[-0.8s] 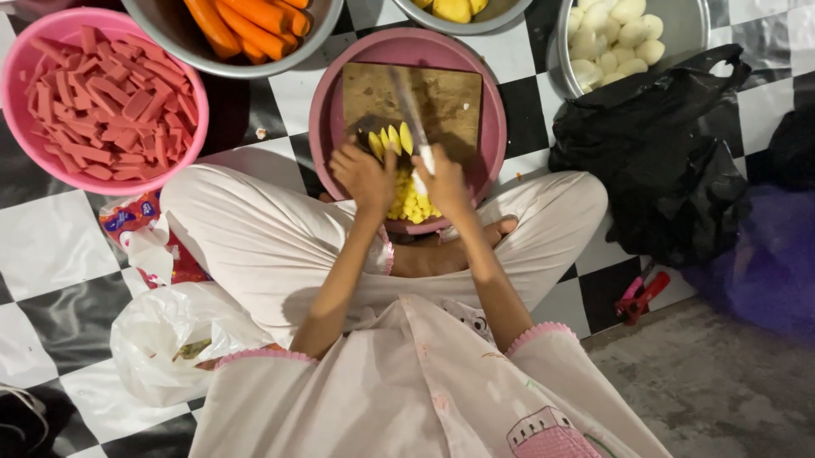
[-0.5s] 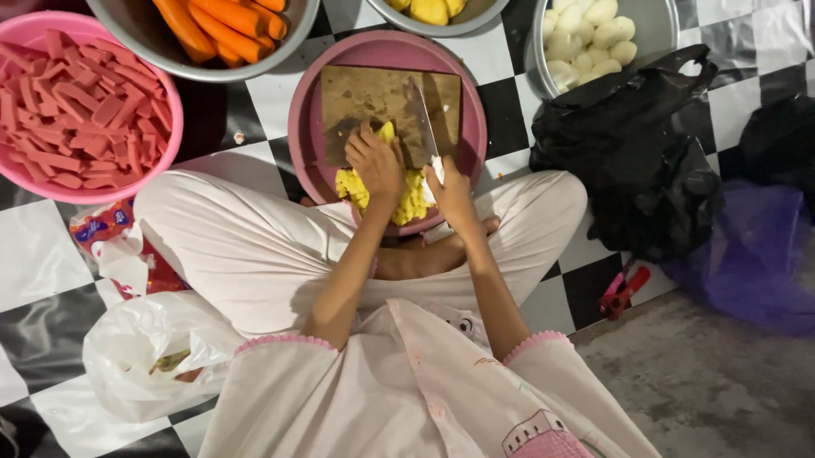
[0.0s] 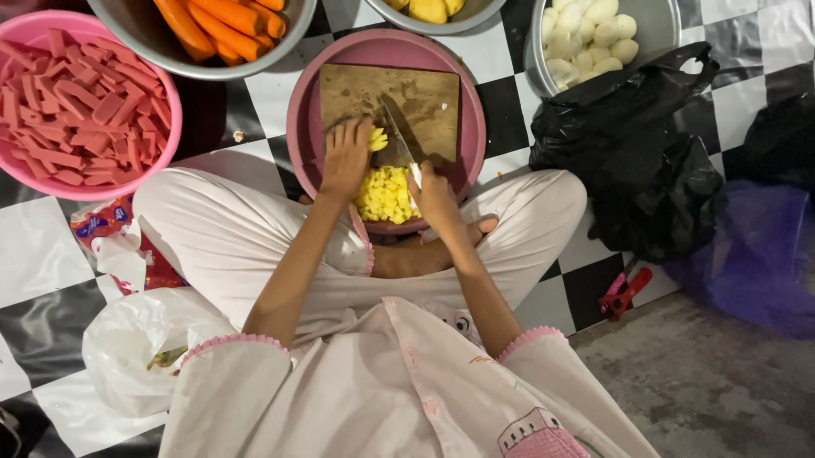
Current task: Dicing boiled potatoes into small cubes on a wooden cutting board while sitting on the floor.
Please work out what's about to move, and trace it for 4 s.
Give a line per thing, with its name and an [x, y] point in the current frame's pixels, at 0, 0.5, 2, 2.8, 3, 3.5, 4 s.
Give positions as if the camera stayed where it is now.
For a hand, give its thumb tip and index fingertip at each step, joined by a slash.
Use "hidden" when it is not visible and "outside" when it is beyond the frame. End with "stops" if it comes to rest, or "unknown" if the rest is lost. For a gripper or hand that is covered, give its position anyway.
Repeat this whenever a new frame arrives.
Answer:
kitchen knife with white handle: [404, 149] [394, 143] [374, 138] [378, 155] [377, 153] [372, 143] [369, 152]
left hand: [364, 144]/[369, 123] [379, 153]/[360, 134] [373, 143]/[361, 142] [366, 155]/[354, 137] [366, 156]/[356, 139] [365, 153]/[349, 138] [360, 156]/[348, 140]
right hand: [408, 179]/[421, 173] [398, 177]/[417, 169] [380, 168]/[392, 161] [385, 188]/[399, 179] [382, 184]/[396, 179] [376, 178]/[395, 169] [373, 179]/[389, 175]

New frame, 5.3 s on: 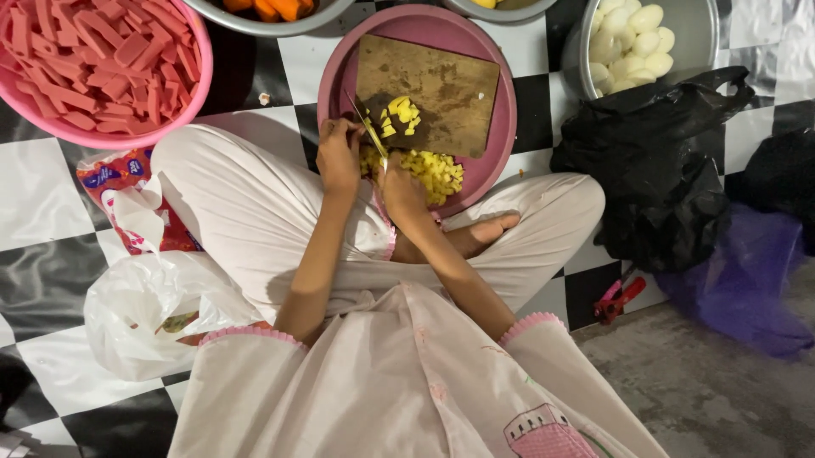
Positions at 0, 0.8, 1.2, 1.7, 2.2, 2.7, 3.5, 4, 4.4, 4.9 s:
kitchen knife with white handle: [374, 139] [462, 136] [444, 171] [444, 166] [445, 144] [417, 136] [393, 109] [393, 118] [469, 132] [510, 144]
left hand: [362, 125]/[353, 128] [429, 172]/[433, 159] [447, 174]/[454, 143] [433, 165]/[439, 157] [388, 125]/[382, 125] [387, 124]/[377, 131] [375, 133]/[379, 131] [381, 133]/[376, 133] [441, 165]/[448, 142] [438, 152]/[442, 149]
right hand: [379, 170]/[390, 169] [461, 177]/[475, 164] [451, 184]/[464, 171] [453, 186]/[464, 166] [444, 167]/[458, 160] [421, 168]/[429, 158] [398, 143]/[404, 132] [398, 150]/[405, 135] [464, 173]/[476, 157] [501, 173]/[498, 170]

